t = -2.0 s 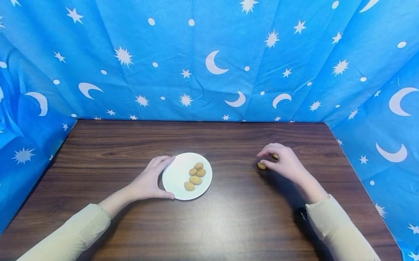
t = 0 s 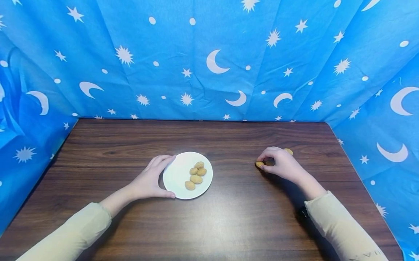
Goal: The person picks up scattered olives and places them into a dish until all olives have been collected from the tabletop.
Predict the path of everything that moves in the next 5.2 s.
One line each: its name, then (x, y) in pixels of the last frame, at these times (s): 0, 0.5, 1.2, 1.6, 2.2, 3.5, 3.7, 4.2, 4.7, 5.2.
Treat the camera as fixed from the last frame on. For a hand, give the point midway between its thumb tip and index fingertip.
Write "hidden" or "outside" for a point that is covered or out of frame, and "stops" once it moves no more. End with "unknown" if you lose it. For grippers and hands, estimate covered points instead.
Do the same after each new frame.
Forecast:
yellow-green olive: (260, 165) (251, 162) (230, 161) (216, 162) (195, 171) (186, 178) stops
right hand: (250, 163) (241, 161) (219, 160) (205, 161) (185, 169) (176, 176) (176, 177) (181, 172) (199, 166) (226, 161)

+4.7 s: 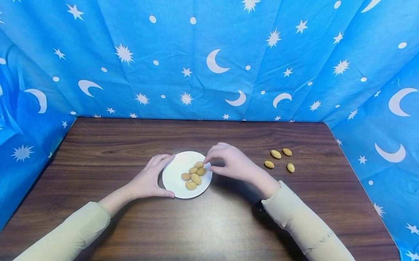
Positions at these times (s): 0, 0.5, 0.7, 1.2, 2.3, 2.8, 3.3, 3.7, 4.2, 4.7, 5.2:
yellow-green olive: (269, 165) hidden hidden hidden (268, 164) (266, 162) (252, 157) (238, 159) (218, 159) (201, 162) (188, 166)
right hand: (198, 165) (225, 160) (234, 159) (248, 159) (258, 162) (256, 161) (242, 156) (227, 157) (208, 158) (191, 161) (179, 167)

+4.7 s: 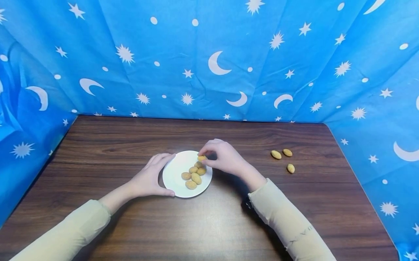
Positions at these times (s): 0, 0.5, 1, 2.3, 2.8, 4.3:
yellow-green olive: (202, 158) (189, 162) stops
right hand: (192, 158) (180, 163) (179, 163) (185, 159) (197, 153) (246, 147)

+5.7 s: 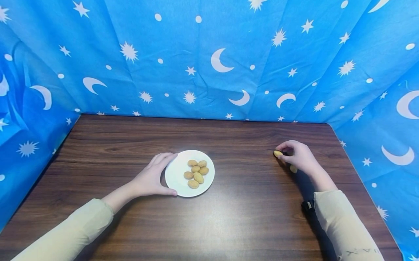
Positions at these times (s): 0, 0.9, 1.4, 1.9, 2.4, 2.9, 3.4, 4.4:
yellow-green olive: (278, 154) (276, 153) (265, 152) (251, 153) (233, 155) (214, 158) (195, 160) (185, 167)
right hand: (267, 152) (265, 152) (254, 150) (239, 152) (222, 153) (203, 157) (185, 160) (175, 166)

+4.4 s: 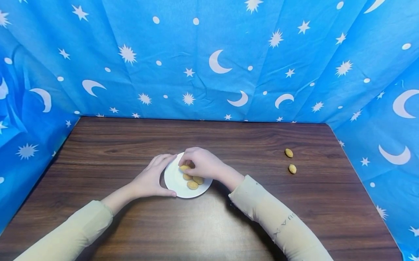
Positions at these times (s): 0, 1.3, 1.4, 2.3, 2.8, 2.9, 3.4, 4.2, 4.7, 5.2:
right hand: (174, 168) (181, 163) (184, 161) (224, 146) (246, 143) (250, 143) (265, 142) (277, 146) (277, 149) (278, 151)

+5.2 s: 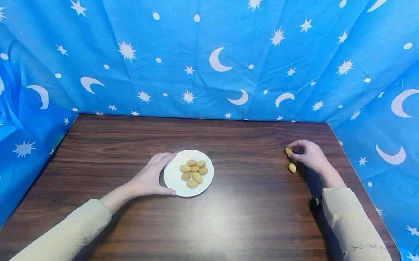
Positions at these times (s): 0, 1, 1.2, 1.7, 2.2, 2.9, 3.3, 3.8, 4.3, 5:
yellow-green olive: (289, 152) (285, 147) (280, 146) (266, 147) (243, 157) (208, 164) (192, 171) (185, 178) (182, 185) (182, 187)
right hand: (278, 150) (274, 146) (270, 145) (255, 146) (232, 154) (198, 163) (181, 170) (175, 179) (173, 184) (173, 184)

